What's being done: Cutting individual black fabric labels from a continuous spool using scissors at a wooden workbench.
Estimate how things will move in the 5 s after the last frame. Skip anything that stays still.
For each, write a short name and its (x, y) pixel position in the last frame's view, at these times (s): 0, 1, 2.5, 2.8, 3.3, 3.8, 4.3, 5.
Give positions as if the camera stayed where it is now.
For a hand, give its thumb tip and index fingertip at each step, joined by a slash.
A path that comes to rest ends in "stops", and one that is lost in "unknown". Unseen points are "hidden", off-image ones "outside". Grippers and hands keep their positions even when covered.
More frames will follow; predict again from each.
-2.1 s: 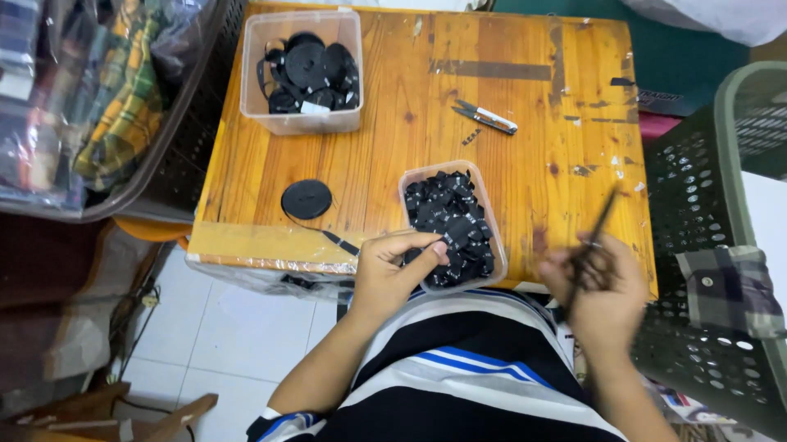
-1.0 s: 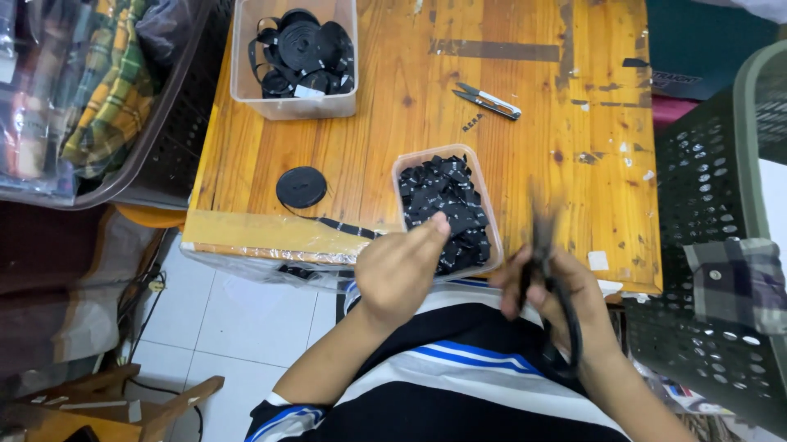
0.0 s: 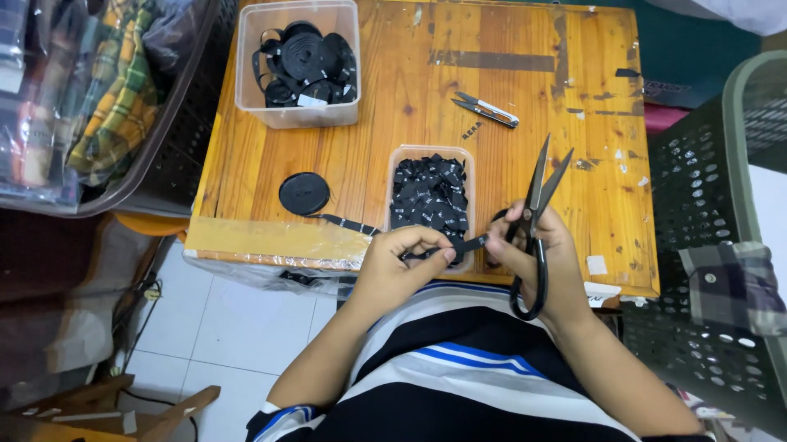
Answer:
large black scissors: (530, 219) (469, 265) (467, 268) (468, 268) (466, 271) (465, 274) (465, 273) (479, 271)
black label ribbon with spool: (357, 227) (320, 221) (336, 217) stops
left hand: (455, 254)/(454, 246) (398, 223)/(398, 225) (409, 236)/(408, 230) (409, 235)/(408, 232) (408, 235)/(407, 230) (406, 234)/(406, 226) (406, 229)/(408, 222) (402, 219)/(408, 215)
right hand: (485, 242)/(509, 216) (489, 318)/(458, 264) (491, 295)/(467, 279) (493, 295)/(468, 278) (486, 300)/(465, 276) (481, 302)/(468, 275) (478, 303)/(469, 275) (506, 318)/(479, 268)

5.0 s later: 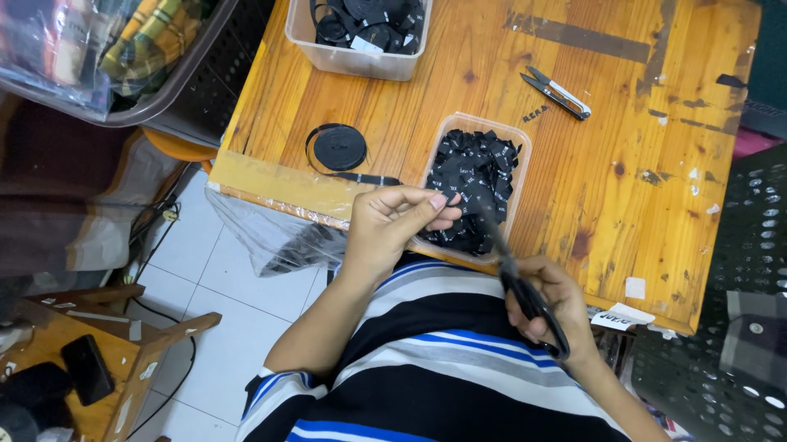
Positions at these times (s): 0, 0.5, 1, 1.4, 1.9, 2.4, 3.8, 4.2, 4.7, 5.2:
large black scissors: (510, 270) (534, 205) (565, 200) (532, 289) (519, 280) (510, 272) (546, 202) (539, 199) (555, 236) (519, 282)
black label ribbon with spool: (371, 179) (377, 182) (356, 193) (349, 190) (354, 191) stops
left hand: (443, 200)/(449, 196) (482, 248)/(485, 243) (467, 242)/(470, 237) (447, 217)/(454, 213) (460, 229)/(460, 222) (458, 224)/(458, 222) (476, 238)/(478, 234) (490, 253)/(493, 246) (462, 233)/(466, 224) (457, 219)/(461, 213)
right hand: (531, 327)/(510, 266) (491, 253)/(543, 182) (515, 289)/(565, 192) (588, 369)/(526, 278) (578, 354)/(507, 268) (520, 305)/(504, 268) (511, 265)/(546, 187) (497, 246)/(538, 181) (561, 345)/(552, 217) (558, 357)/(514, 268)

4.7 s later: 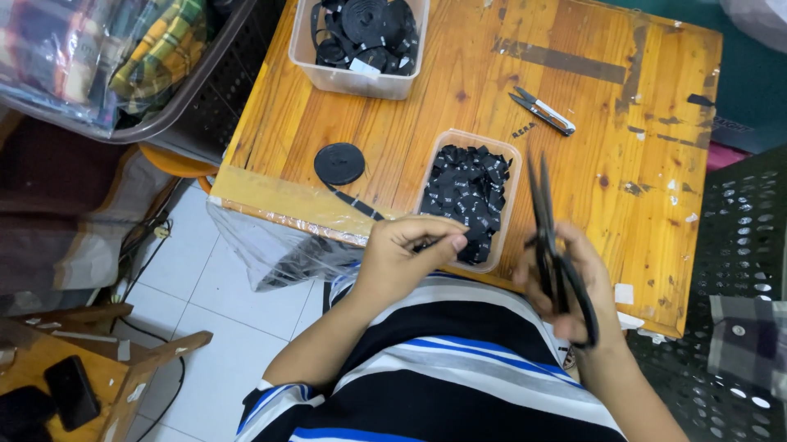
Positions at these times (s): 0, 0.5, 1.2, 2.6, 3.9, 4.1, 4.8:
large black scissors: (547, 243) (515, 287) (509, 283) (507, 282) (538, 231) (536, 223) (576, 210)
left hand: (460, 241)/(464, 232) (455, 228)/(458, 223) (461, 233)/(462, 228) (461, 231)/(462, 229) (487, 268)/(484, 244) (487, 271)/(482, 249) (478, 256)/(478, 251)
right hand: (557, 345)/(544, 226) (554, 357)/(509, 275) (550, 351)/(497, 268) (500, 315)/(497, 278) (487, 278)/(522, 224) (484, 274)/(518, 217) (522, 263)/(560, 204)

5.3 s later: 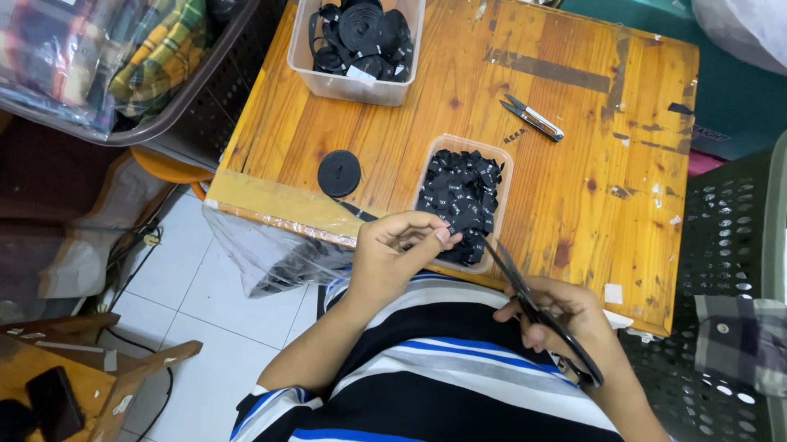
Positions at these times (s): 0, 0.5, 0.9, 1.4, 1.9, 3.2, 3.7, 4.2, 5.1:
large black scissors: (526, 300) (508, 279) (503, 271) (502, 271) (502, 270) (501, 272) (499, 272) (498, 272) (499, 254)
black label ribbon with spool: (359, 214) (360, 215) (357, 216) (357, 216) (356, 216) (357, 217) (357, 216) (357, 217) (328, 206)
left hand: (447, 236)/(449, 230) (462, 242)/(466, 234) (459, 240)/(464, 231) (458, 240)/(463, 231) (457, 240)/(462, 231) (455, 240)/(461, 234) (455, 239)/(460, 236) (452, 237)/(460, 235) (424, 216)/(426, 202)
right hand: (524, 331)/(506, 292) (498, 301)/(488, 264) (500, 287)/(483, 254) (502, 287)/(485, 253) (500, 289)/(484, 255) (497, 292)/(483, 258) (493, 293)/(482, 258) (492, 295)/(484, 260) (500, 300)/(464, 230)

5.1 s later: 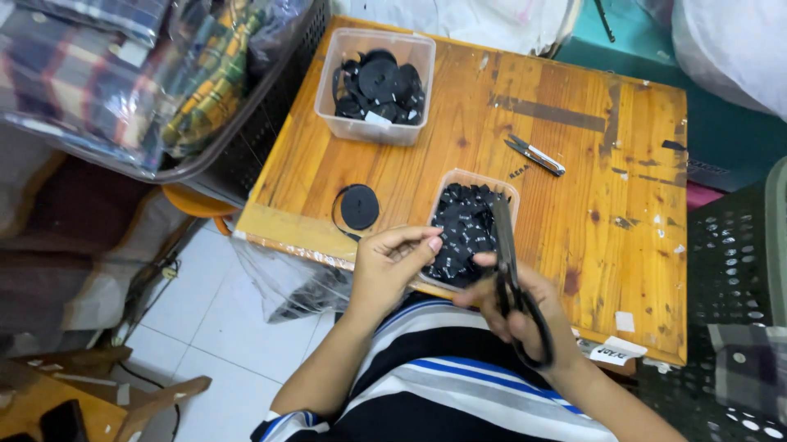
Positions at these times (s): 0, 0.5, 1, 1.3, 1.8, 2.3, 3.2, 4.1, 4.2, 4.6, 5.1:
large black scissors: (509, 276) (505, 244) (547, 250) (518, 306) (492, 312) (480, 310) (467, 287) stops
black label ribbon with spool: (352, 235) (356, 237) (374, 238) (366, 228) (356, 222) (354, 221) (361, 231) stops
left hand: (439, 244)/(440, 231) (450, 257)/(452, 241) (466, 276)/(466, 275) (435, 237)/(437, 244) (430, 227)/(427, 230) (433, 242)/(430, 243) (441, 248)/(433, 249) stops
right hand: (512, 318)/(476, 256) (469, 245)/(489, 222) (499, 268)/(521, 249) (507, 344)/(475, 272) (480, 352)/(461, 276) (475, 355)/(459, 277) (469, 307)/(446, 268) (478, 301)/(449, 275) (477, 303)/(448, 277) (478, 300)/(448, 283) (471, 305)/(449, 295)

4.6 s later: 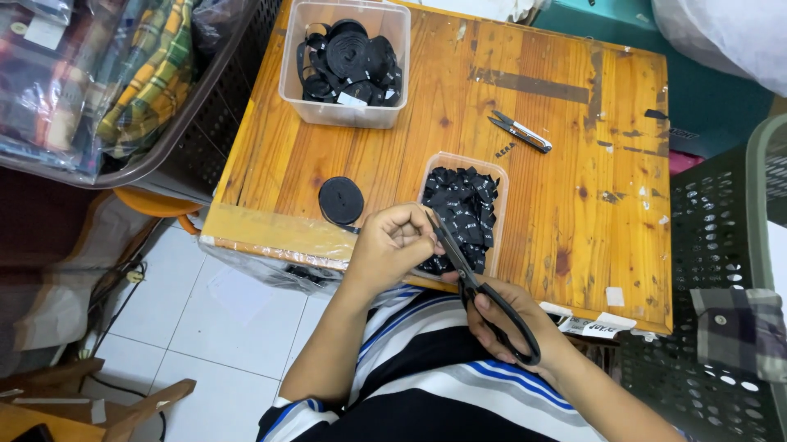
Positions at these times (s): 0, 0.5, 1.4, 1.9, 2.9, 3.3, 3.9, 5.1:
large black scissors: (467, 277) (466, 278) (529, 270) (545, 264) (475, 291) (478, 283) (480, 281) (484, 277)
black label ribbon with spool: (350, 228) (350, 228) (366, 248) (367, 243) (347, 223) (357, 231) stops
left hand: (436, 242)/(428, 243) (432, 240)/(426, 241) (480, 300)/(480, 294) (474, 291)/(473, 290) (430, 226)/(431, 230) (446, 244)/(442, 248) (450, 248)/(448, 245) (445, 237)/(444, 239)
right hand: (478, 296)/(443, 278) (468, 299)/(443, 289) (485, 290)/(503, 264) (499, 283)/(516, 259) (476, 311)/(446, 293) (484, 301)/(450, 286) (485, 292)/(457, 279) (489, 291)/(461, 276)

